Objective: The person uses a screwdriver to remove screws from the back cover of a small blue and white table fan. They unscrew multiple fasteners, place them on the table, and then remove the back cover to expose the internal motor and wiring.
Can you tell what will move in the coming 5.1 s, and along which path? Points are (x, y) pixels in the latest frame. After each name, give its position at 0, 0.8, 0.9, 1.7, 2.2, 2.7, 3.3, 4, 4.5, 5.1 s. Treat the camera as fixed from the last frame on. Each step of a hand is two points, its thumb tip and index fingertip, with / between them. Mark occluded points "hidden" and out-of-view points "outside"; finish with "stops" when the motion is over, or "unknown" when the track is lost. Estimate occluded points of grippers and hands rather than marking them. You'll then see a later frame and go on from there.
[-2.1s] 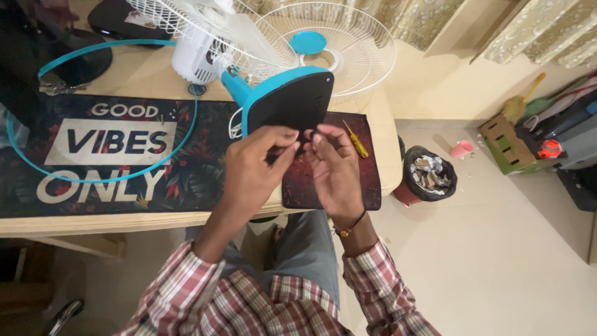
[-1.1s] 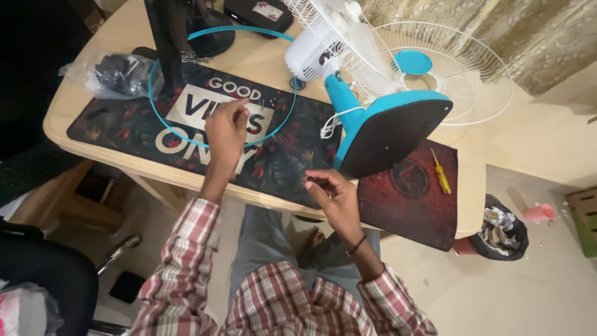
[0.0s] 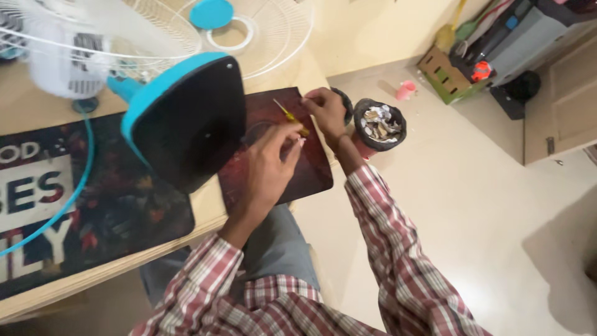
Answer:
small metal screw: (303, 139) (293, 122) (291, 124) (292, 122) (291, 97) (288, 103) stops
small dark screw: (303, 99) (292, 86) (283, 93) (281, 99) stops
left hand: (300, 142)/(298, 125) (294, 122)/(292, 118) (292, 122)/(290, 117) (292, 124)/(283, 101) (280, 136)/(270, 118) (266, 164)/(259, 145) (249, 186)/(238, 166) (163, 189)/(149, 171) (243, 87)/(233, 34) (228, 94)/(234, 55)
right hand: (304, 101)/(306, 97) (296, 84)/(294, 83) (289, 91)/(286, 90) (298, 126)/(295, 119) (293, 97)/(293, 95) (293, 104)/(293, 99) (299, 108)/(294, 106) (287, 137)/(290, 117) (294, 137)/(298, 124) (297, 134)/(298, 124)

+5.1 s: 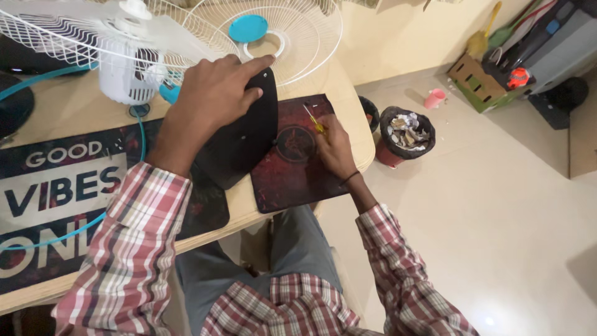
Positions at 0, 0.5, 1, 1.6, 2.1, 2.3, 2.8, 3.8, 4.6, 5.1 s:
blue and white table fan: (171, 92) (162, 89) (156, 90) (161, 92) (164, 93) stops
yellow-handled screwdriver: (318, 126) (298, 140) (291, 151) (272, 117) (271, 116) (273, 115) (272, 114) (263, 97) (263, 94) (272, 115)
small metal screw: (265, 75) (265, 75) (265, 75) (265, 75) (265, 75) (265, 75) (240, 87) stops
left hand: (259, 95)/(266, 59) (249, 105)/(248, 65) (240, 106)/(235, 67) (238, 98)/(231, 73) (237, 100)/(241, 68) stops
right hand: (319, 134)/(320, 125) (297, 141)/(287, 140) (290, 152)/(283, 147) (271, 110)/(251, 101) (271, 109)/(249, 102) (274, 108)/(252, 100) (273, 106)/(252, 101) (271, 111)/(275, 108) (268, 112)/(263, 89) (276, 108)/(248, 102)

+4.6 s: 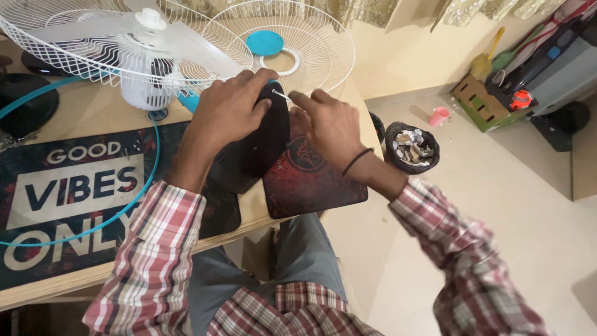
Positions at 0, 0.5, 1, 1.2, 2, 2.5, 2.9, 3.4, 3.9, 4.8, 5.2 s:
yellow-handled screwdriver: (289, 99) (297, 119) (294, 117) (294, 117) (286, 94) (300, 130) (296, 124) (294, 119) (296, 115) (302, 101) (306, 127)
right hand: (295, 116)/(292, 94) (303, 113)/(276, 106) (298, 110)/(274, 109) (297, 108)/(274, 109) (307, 106)/(298, 82) (293, 120)/(281, 106) (302, 116)/(275, 104) (299, 114)/(275, 104) (296, 111)/(273, 106) (301, 105)/(285, 80) (306, 117)/(284, 109)

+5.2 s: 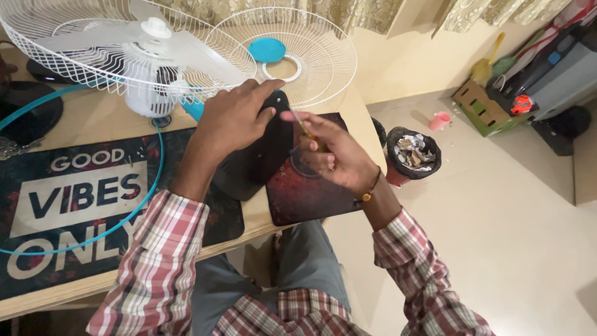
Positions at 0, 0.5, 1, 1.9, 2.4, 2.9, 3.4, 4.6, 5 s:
yellow-handled screwdriver: (309, 134) (302, 129) (300, 131) (300, 130) (297, 111) (310, 113) (321, 113) (288, 108) (303, 146)
left hand: (272, 111)/(280, 79) (271, 112)/(279, 76) (268, 102)/(277, 78) (257, 94)/(266, 80) (259, 95)/(268, 85) (260, 96)/(269, 85) (262, 97)/(269, 85) (262, 96)/(269, 83) (272, 113)/(271, 81)
right hand: (309, 124)/(287, 116) (302, 121)/(280, 114) (299, 123)/(278, 115) (299, 120)/(278, 113) (297, 114)/(279, 114) (306, 116)/(292, 92) (307, 108)/(312, 102) (278, 104)/(287, 102) (305, 135)/(283, 129)

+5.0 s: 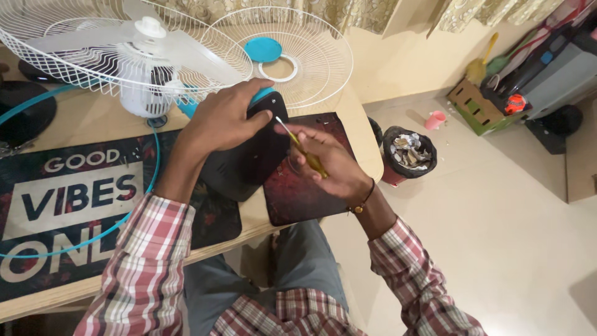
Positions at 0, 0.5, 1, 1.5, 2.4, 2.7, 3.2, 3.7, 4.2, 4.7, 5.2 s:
yellow-handled screwdriver: (300, 147) (298, 130) (298, 129) (297, 129) (297, 122) (290, 109) (285, 105) (300, 139) (294, 133) (293, 133) (290, 109)
right hand: (303, 135)/(280, 129) (299, 120)/(279, 112) (298, 122)/(278, 111) (298, 122)/(280, 107) (296, 114)/(283, 128) (298, 121)/(299, 120) (309, 116)/(295, 91) (302, 129)/(287, 133) (296, 123)/(284, 132) (295, 122)/(283, 130) (294, 118)/(293, 124)

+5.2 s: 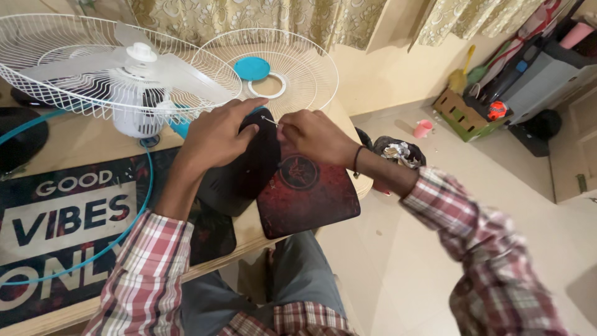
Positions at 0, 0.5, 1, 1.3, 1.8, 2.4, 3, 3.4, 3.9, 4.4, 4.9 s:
yellow-handled screwdriver: (279, 125) (274, 123) (300, 140) (291, 152) (282, 149) (282, 146) (276, 125) (273, 123) (305, 146) (281, 149) (282, 150)
right hand: (283, 133)/(282, 139) (299, 131)/(288, 110) (295, 140)/(288, 138) (289, 140)/(272, 147) (283, 138)/(265, 144) (282, 136)/(265, 143) (289, 141)/(286, 128) (296, 137)/(286, 113) (301, 128)/(290, 137) (283, 138)/(270, 145) (282, 137)/(271, 145)

